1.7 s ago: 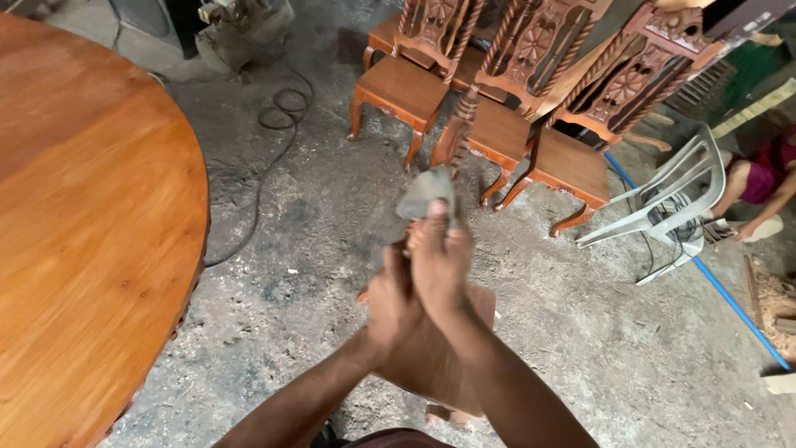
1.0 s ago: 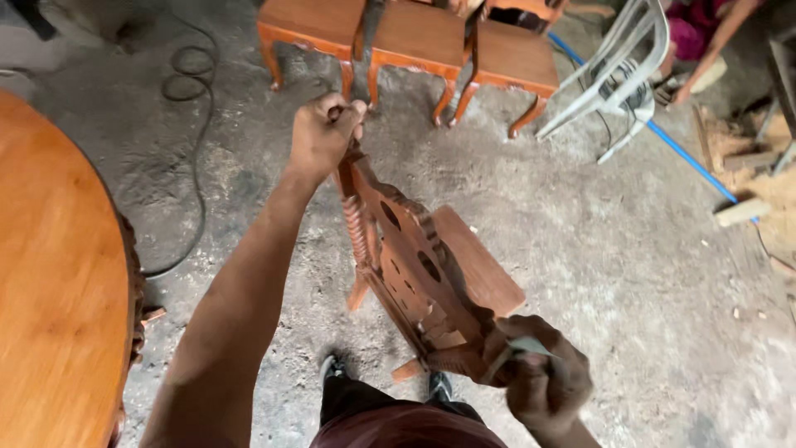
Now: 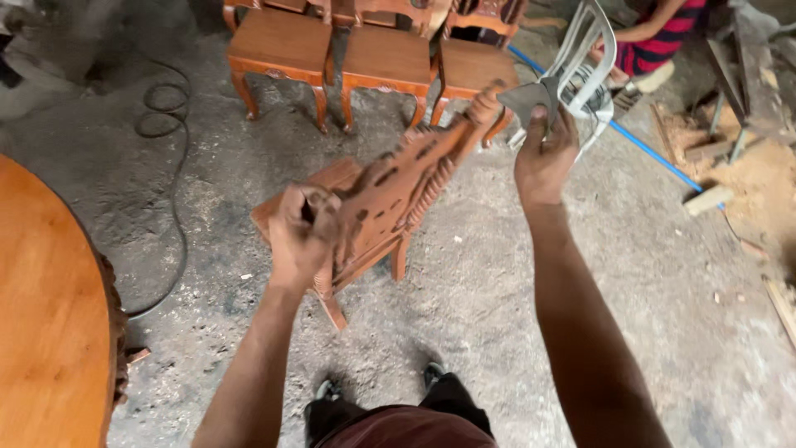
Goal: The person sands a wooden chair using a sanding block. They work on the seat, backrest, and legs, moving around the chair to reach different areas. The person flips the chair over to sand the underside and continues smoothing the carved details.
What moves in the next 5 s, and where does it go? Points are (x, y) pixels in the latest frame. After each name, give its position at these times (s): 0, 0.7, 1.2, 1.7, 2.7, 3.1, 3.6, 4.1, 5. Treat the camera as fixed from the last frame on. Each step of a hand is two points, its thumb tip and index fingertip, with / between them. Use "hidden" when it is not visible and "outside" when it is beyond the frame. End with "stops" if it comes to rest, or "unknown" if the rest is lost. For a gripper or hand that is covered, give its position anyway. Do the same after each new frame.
carved wooden chair: (373, 212) (377, 220) (407, 196) (404, 197) (404, 197) (404, 197) (409, 253) (406, 251) (392, 240)
gray sanding pad: (532, 102) (425, 121) (397, 223) (406, 306) (431, 311) (450, 332) (381, 300) (384, 309) (395, 269)
left hand: (326, 206)/(324, 204) (338, 197)/(337, 194) (391, 267)/(348, 250) (393, 300)/(398, 318) (435, 319)/(424, 313) (446, 368)/(424, 359) (377, 289)/(367, 288) (381, 296)/(368, 291) (376, 297)/(358, 292)
right hand: (538, 113)/(535, 105) (427, 130)/(421, 112) (406, 231)/(398, 224) (422, 272)/(419, 266) (437, 309)/(437, 306) (454, 329)/(453, 331) (389, 305)/(383, 300) (391, 317)/(387, 309) (399, 255)/(394, 250)

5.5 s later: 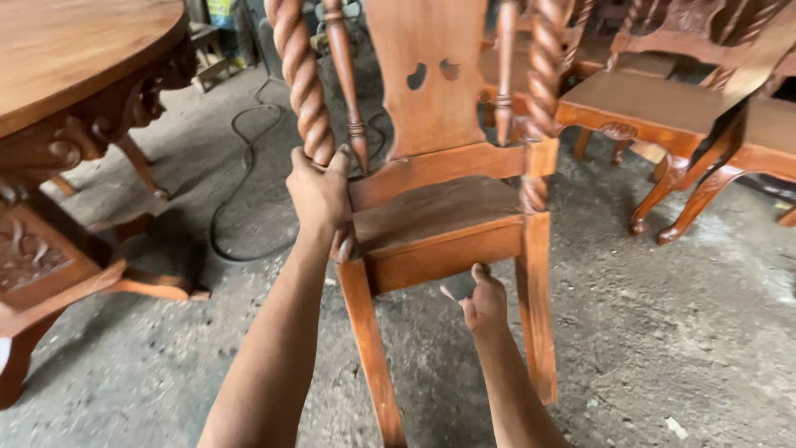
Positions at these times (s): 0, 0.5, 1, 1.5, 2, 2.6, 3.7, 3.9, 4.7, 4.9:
carved wooden chair: (435, 131) (433, 96) (431, 95) (444, 106) (432, 142) (450, 142) (457, 215) (438, 139) (431, 108) (428, 107)
gray sanding pad: (458, 287) (433, 226) (399, 229) (403, 225) (370, 287) (355, 235) (436, 376) (389, 321) (322, 217) (380, 268)
left hand: (343, 152)/(320, 161) (356, 151)/(326, 165) (327, 148)/(328, 168) (335, 151)/(328, 171) (333, 158)/(315, 174) (342, 171)/(348, 178) (337, 196)/(344, 192) (309, 210)/(343, 193) (297, 224)/(331, 209) (303, 220)/(326, 205)
right hand: (483, 266)/(477, 261) (429, 245)/(428, 228) (412, 249)/(396, 238) (390, 251)/(391, 228) (371, 314)/(374, 294) (351, 271)/(340, 251) (431, 382)/(430, 389) (394, 331)/(388, 330) (335, 241)/(323, 217) (387, 275)/(389, 257)

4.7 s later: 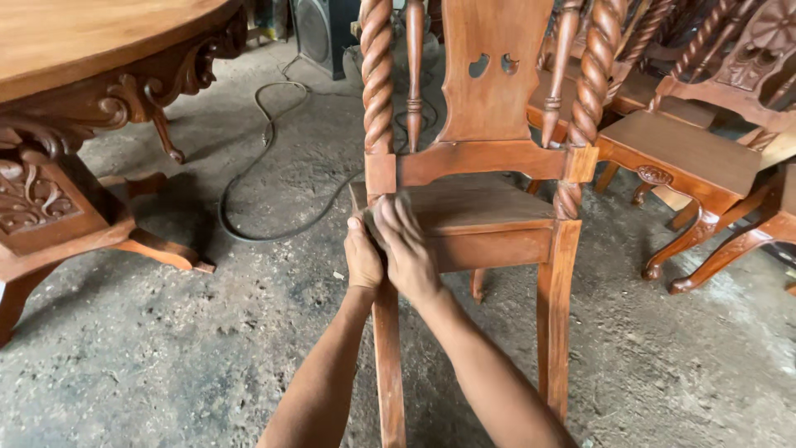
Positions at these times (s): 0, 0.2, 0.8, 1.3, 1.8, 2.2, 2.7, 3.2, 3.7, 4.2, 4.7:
carved wooden chair: (485, 124) (484, 123) (503, 122) (495, 118) (491, 116) (498, 154) (495, 237) (497, 145) (528, 204) (515, 221) (529, 221)
gray sanding pad: (383, 214) (423, 270) (472, 226) (552, 244) (567, 239) (587, 396) (576, 288) (580, 249) (642, 220) (642, 238) (463, 296)
left hand: (351, 218)/(380, 209) (360, 215)/(380, 204) (411, 225)/(383, 211) (402, 222)/(379, 214) (398, 216)/(375, 214) (393, 222)/(373, 211) (403, 230)/(383, 217) (404, 248)/(379, 235) (426, 243)/(394, 219) (406, 222)/(380, 212) (408, 231)/(382, 215)
right hand: (391, 238)/(385, 213) (430, 278)/(433, 260) (458, 251)/(459, 230) (557, 249)/(562, 234) (553, 247)/(570, 228) (583, 397)/(589, 373) (559, 325)/(553, 304) (572, 279)/(570, 268) (641, 214)/(628, 204) (645, 259)/(622, 250) (523, 290)/(512, 279)

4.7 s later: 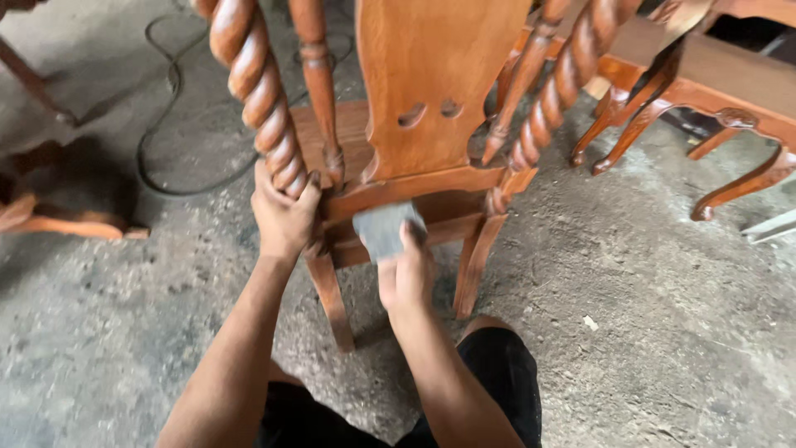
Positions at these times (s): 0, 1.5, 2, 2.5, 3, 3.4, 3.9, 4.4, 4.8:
carved wooden chair: (420, 149) (396, 120) (398, 106) (389, 118) (403, 123) (395, 124) (392, 124) (391, 120) (389, 127)
gray sanding pad: (388, 229) (150, 91) (288, 56) outside outside (302, 108) (361, 169) (319, 95) outside
left hand: (314, 174)/(284, 160) (183, 129)/(190, 120) (297, 95)/(271, 45) outside outside (312, 158)/(323, 140) (336, 168)/(332, 146) (325, 93)/(323, 73) (328, 12)/(331, 9)
right hand: (443, 215)/(433, 206) (448, 103)/(465, 69) outside/(449, 6) (447, 5)/(457, 13) (453, 12)/(466, 11) (446, 16)/(462, 10) (444, 14)/(455, 18) (443, 15)/(453, 17) (440, 22)/(454, 21)

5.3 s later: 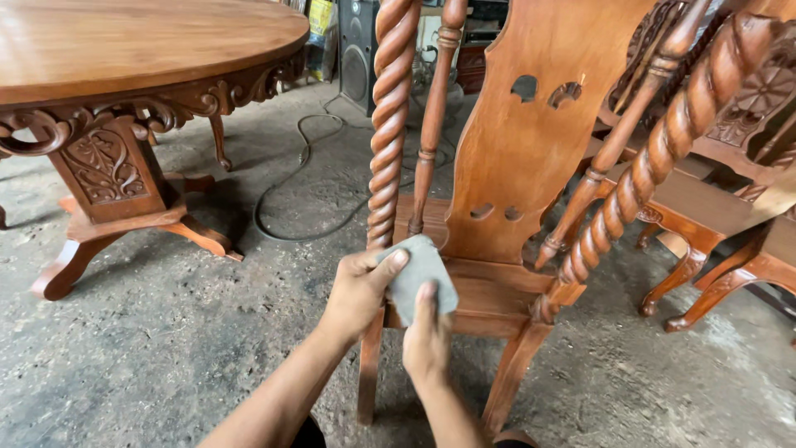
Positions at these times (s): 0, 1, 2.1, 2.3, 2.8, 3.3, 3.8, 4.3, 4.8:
carved wooden chair: (491, 230) (469, 231) (458, 230) (462, 235) (473, 234) (471, 226) (471, 226) (490, 221) (488, 208)
gray sanding pad: (420, 279) (394, 291) (438, 310) (467, 285) (375, 296) (349, 310) (375, 272) (474, 126) (474, 45)
left hand: (403, 251)/(408, 265) (396, 204)/(388, 199) (392, 223)/(375, 221) (394, 232)/(382, 223) (383, 233)/(391, 227) (344, 307)/(358, 289) (382, 274)/(387, 259) (458, 147)/(475, 100) (481, 76)/(472, 50)
right hand: (432, 287)/(419, 271) (393, 292)/(398, 269) (425, 319)/(431, 297) (445, 302)/(455, 282) (373, 310)/(377, 287) (363, 311)/(364, 297) (494, 249)/(498, 237) (511, 204)/(526, 203) (510, 189)/(530, 185)

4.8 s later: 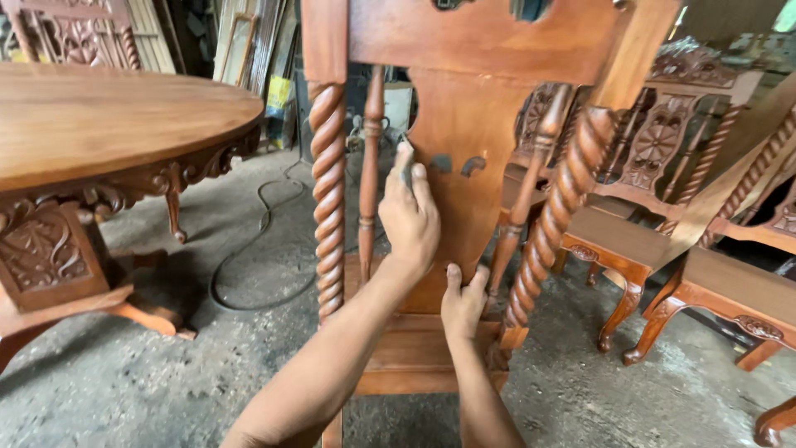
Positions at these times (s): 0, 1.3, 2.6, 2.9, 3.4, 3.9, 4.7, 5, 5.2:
carved wooden chair: (435, 286) (428, 268) (408, 263) (390, 270) (375, 263) (372, 264) (379, 263) stops
gray sanding pad: (405, 156) (477, 133) (309, 212) outside (375, 7) (391, 42) outside (422, 1) (436, 24)
left hand: (413, 181)/(404, 158) (444, 156)/(489, 131) (299, 155)/(347, 160) (309, 163)/(351, 171) (335, 172)/(337, 180) (342, 179)/(332, 180) stops
right hand: (456, 266)/(474, 261) (455, 259)/(463, 255) (316, 196)/(309, 170) (321, 47)/outside (383, 51)/(387, 9) (406, 79)/(407, 35) outside (416, 45)/(403, 1) (440, 64)/(436, 21)

